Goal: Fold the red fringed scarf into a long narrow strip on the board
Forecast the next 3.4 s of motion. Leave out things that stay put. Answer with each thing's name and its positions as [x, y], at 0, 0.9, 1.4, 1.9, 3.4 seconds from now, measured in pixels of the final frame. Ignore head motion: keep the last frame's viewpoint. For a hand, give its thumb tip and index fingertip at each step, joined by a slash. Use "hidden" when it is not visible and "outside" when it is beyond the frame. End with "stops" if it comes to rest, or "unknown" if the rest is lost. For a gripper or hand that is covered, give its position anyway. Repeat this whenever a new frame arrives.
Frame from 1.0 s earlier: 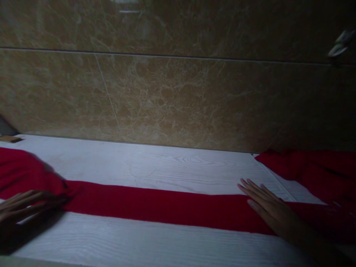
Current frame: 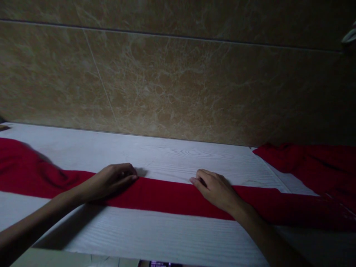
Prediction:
left hand: [137, 177]/[134, 183] [159, 204]/[175, 187] [159, 212]/[172, 186] [159, 211]/[172, 186] [155, 203]/[166, 181]
right hand: [192, 179]/[198, 187] [182, 203]/[171, 191] [179, 216]/[172, 188] [180, 214]/[172, 189] [177, 206]/[173, 183]

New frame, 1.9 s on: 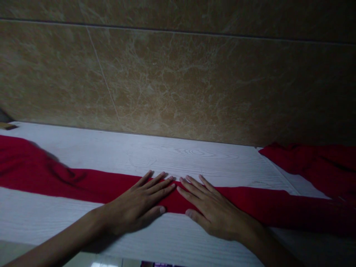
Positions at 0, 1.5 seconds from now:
left hand: [163, 212]/[176, 186] [158, 204]/[170, 181]
right hand: [185, 215]/[176, 189] [181, 207]/[177, 183]

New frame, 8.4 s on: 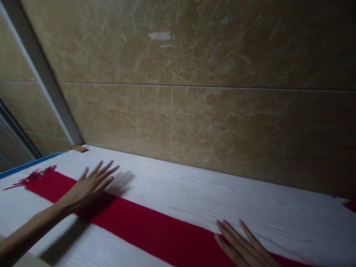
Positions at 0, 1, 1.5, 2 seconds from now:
red fringed scarf: [175, 241] [179, 243] [186, 249] [197, 254]
left hand: [106, 178]/[113, 167] [166, 255]/[178, 218] [169, 252]/[181, 216] [194, 253]/[202, 220]

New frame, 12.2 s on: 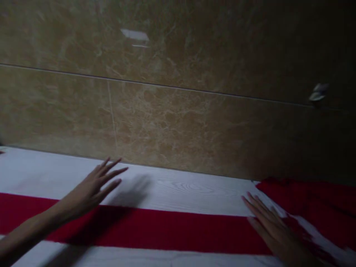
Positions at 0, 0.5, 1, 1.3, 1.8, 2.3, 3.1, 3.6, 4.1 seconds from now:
red fringed scarf: [131, 227] [133, 224] [147, 216] [151, 218] [153, 221] [151, 222] [115, 224] [115, 225] [115, 232]
left hand: [114, 182]/[123, 170] [211, 209]/[210, 191] [210, 212]/[214, 195] [205, 209]/[209, 202] [206, 218]/[209, 206] [207, 219]/[209, 207] [207, 219]/[209, 209] [207, 219]/[208, 209] [216, 237]/[213, 215]

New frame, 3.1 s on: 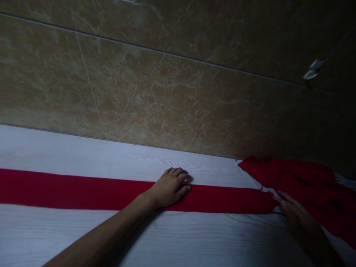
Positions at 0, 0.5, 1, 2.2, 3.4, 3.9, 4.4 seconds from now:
red fringed scarf: [103, 194] [103, 194] [102, 199] [105, 201] [97, 196] stops
left hand: [190, 188]/[193, 181] [190, 188]/[192, 181] [196, 201]/[196, 185] [198, 203]/[197, 184] [115, 174]/[121, 164] [30, 205]/[52, 185] [36, 214]/[50, 184]

